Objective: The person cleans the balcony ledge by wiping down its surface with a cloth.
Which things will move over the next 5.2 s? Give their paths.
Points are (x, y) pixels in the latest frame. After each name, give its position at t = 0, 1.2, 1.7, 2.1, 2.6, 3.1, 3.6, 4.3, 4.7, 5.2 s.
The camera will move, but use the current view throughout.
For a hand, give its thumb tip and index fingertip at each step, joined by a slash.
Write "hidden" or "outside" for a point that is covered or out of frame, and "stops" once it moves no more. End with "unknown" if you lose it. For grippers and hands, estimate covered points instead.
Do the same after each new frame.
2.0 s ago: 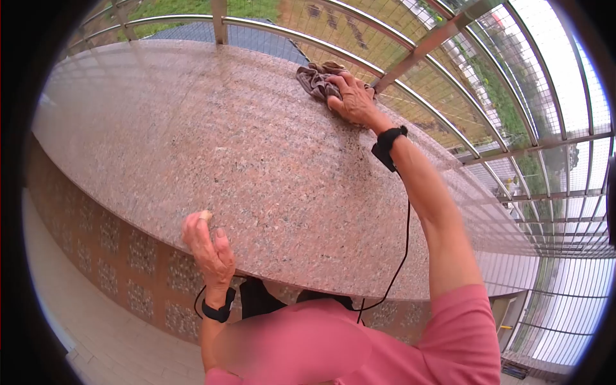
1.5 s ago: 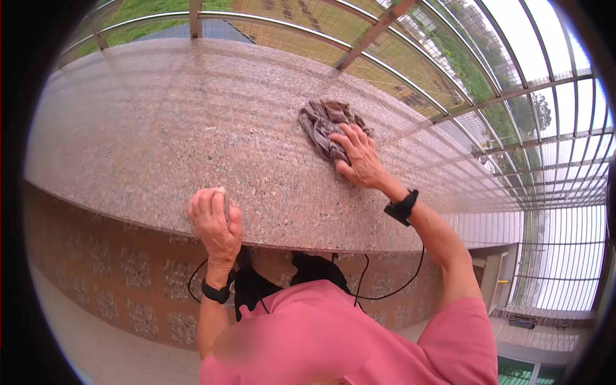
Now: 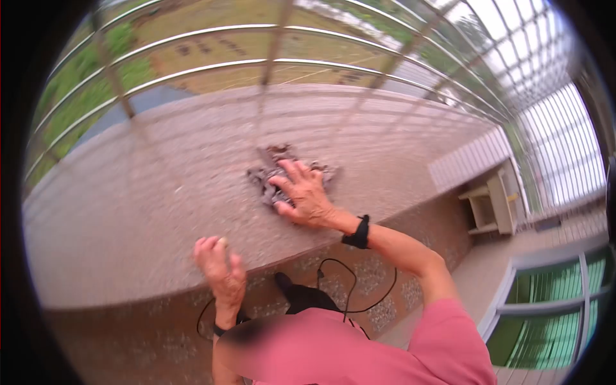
gray-brown striped cloth: (285, 178) (250, 264) (206, 148) (207, 191) (264, 264) (388, 209) (401, 190) (253, 184) (222, 134) (211, 125)
left hand: (232, 255)/(224, 239) (190, 276)/(177, 266) (193, 276)/(179, 266) (190, 276)/(178, 267) (187, 275)/(175, 264) (185, 274)/(175, 264) (192, 274)/(181, 266) (204, 273)/(190, 265) (173, 288)/(157, 279) (135, 282)/(120, 278)
right hand: (280, 204)/(274, 179) (281, 283)/(258, 282) (205, 162)/(195, 142) (210, 223)/(194, 196) (283, 292)/(265, 284) (395, 228)/(392, 210) (391, 196)/(396, 179) (247, 204)/(237, 179) (212, 147)/(211, 126) (189, 137)/(195, 116)

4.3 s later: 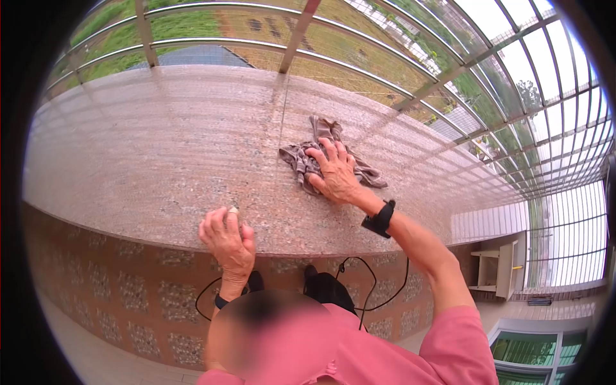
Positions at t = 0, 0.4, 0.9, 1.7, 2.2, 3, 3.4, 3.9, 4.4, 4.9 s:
gray-brown striped cloth: (322, 159) (305, 104) (297, 93) (246, 81) (170, 79) (118, 83) (113, 136) (145, 116) (182, 79) (185, 122)
left hand: (243, 224)/(232, 209) (203, 226)/(189, 209) (155, 207)/(139, 195) (109, 210)/(100, 196) stops
right hand: (310, 176)/(309, 149) (292, 112)/(296, 94) (272, 94)/(283, 79) (227, 82)/(236, 67) (154, 87)/(161, 70) (107, 90)/(111, 77) (114, 165)/(105, 143) (149, 135)/(139, 119) (179, 91)/(181, 74) (175, 147)/(182, 119)

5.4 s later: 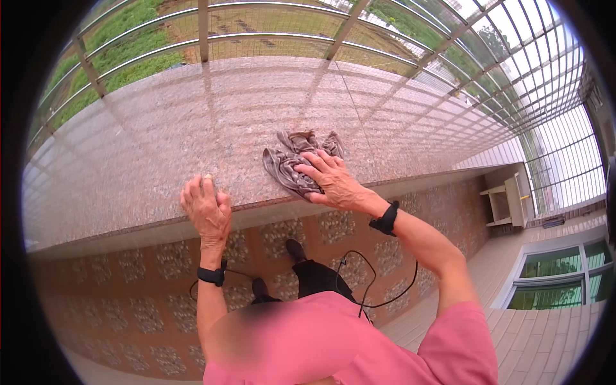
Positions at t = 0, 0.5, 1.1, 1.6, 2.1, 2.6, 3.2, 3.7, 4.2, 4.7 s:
gray-brown striped cloth: (300, 163) (318, 96) (318, 76) (345, 126) (316, 164) (190, 179) (323, 142) (239, 104) (152, 135) (167, 200)
left hand: (219, 191)/(207, 174) (214, 193)/(208, 176) (217, 190)/(207, 177) (214, 193)/(207, 176) (126, 197)/(116, 188) (124, 197)/(114, 188) (124, 199)/(115, 190) (123, 200)/(114, 191) (123, 200)/(114, 189) (124, 196)/(115, 186)
right hand: (310, 194)/(298, 165) (313, 103)/(309, 85) (309, 78)/(312, 63) (341, 143)/(343, 119) (311, 196)/(302, 163) (168, 211)/(156, 180) (322, 151)/(323, 126) (221, 106)/(226, 85) (147, 157)/(144, 130) (170, 227)/(152, 203)

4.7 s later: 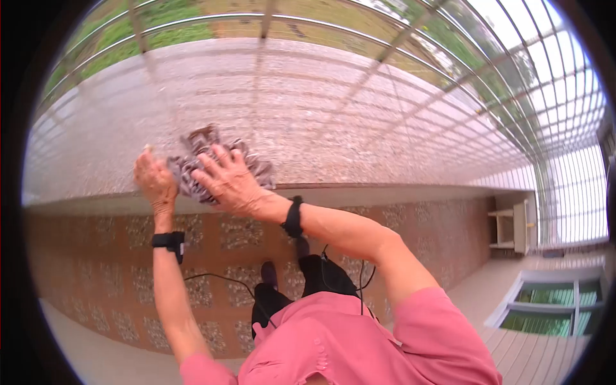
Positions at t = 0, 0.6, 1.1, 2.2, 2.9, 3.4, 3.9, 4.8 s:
gray-brown striped cloth: (214, 167) (368, 173) (428, 172) (201, 157) (191, 99) (202, 68) (248, 59) (146, 67)
left hand: (159, 157)/(152, 144) (144, 158)/(138, 145) (150, 159)/(144, 147) (116, 157)/(112, 146) (115, 160)/(107, 146) (115, 163)/(107, 147) stops
right hand: (211, 196)/(197, 167) (373, 185)/(368, 177) (426, 191)/(434, 169) (184, 191)/(182, 148) (173, 100)/(186, 72) (180, 63)/(197, 43) (240, 58)/(251, 43) (128, 82)/(136, 65)

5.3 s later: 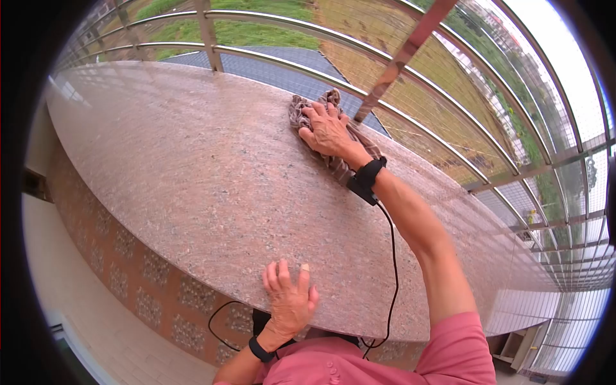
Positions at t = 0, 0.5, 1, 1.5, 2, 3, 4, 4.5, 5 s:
gray-brown striped cloth: (325, 130) (258, 102) (261, 176) (305, 126) (315, 131) (369, 159) (365, 243) (308, 295) (435, 314)
left hand: (311, 287)/(302, 264) (315, 287)/(305, 266) (305, 297)/(302, 284) (306, 296)/(302, 286) (305, 298)/(303, 283) (299, 290)/(301, 285) (240, 262)/(239, 245) (238, 255)/(237, 237) (240, 253)/(239, 237)
right hand: (300, 130)/(303, 108) (232, 108)/(234, 89) (255, 214)/(235, 184) (308, 145)/(301, 120) (300, 156)/(302, 126) (373, 152)/(375, 138) (349, 261)/(367, 240) (300, 316)/(310, 296) (434, 323)/(450, 309)

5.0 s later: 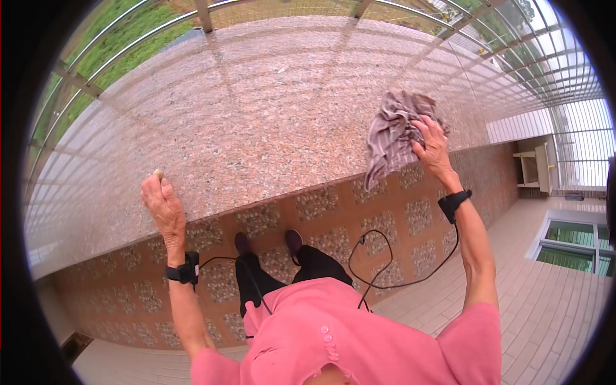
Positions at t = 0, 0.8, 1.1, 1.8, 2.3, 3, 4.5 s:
gray-brown striped cloth: (401, 133) (175, 186) (143, 196) (185, 82) (182, 85) (178, 168) (136, 86)
left hand: (165, 180)/(160, 170) (110, 222)/(107, 210) (105, 216)/(96, 211) (108, 217)/(100, 212) (110, 215)/(102, 210) (111, 216)/(100, 210) (94, 228)/(83, 222)
right hand: (408, 142)/(411, 119) (161, 221)/(151, 193) (135, 225)/(122, 198) (171, 88)/(179, 64) (166, 104)/(176, 73) (182, 204)/(175, 168) (116, 112)/(120, 85)

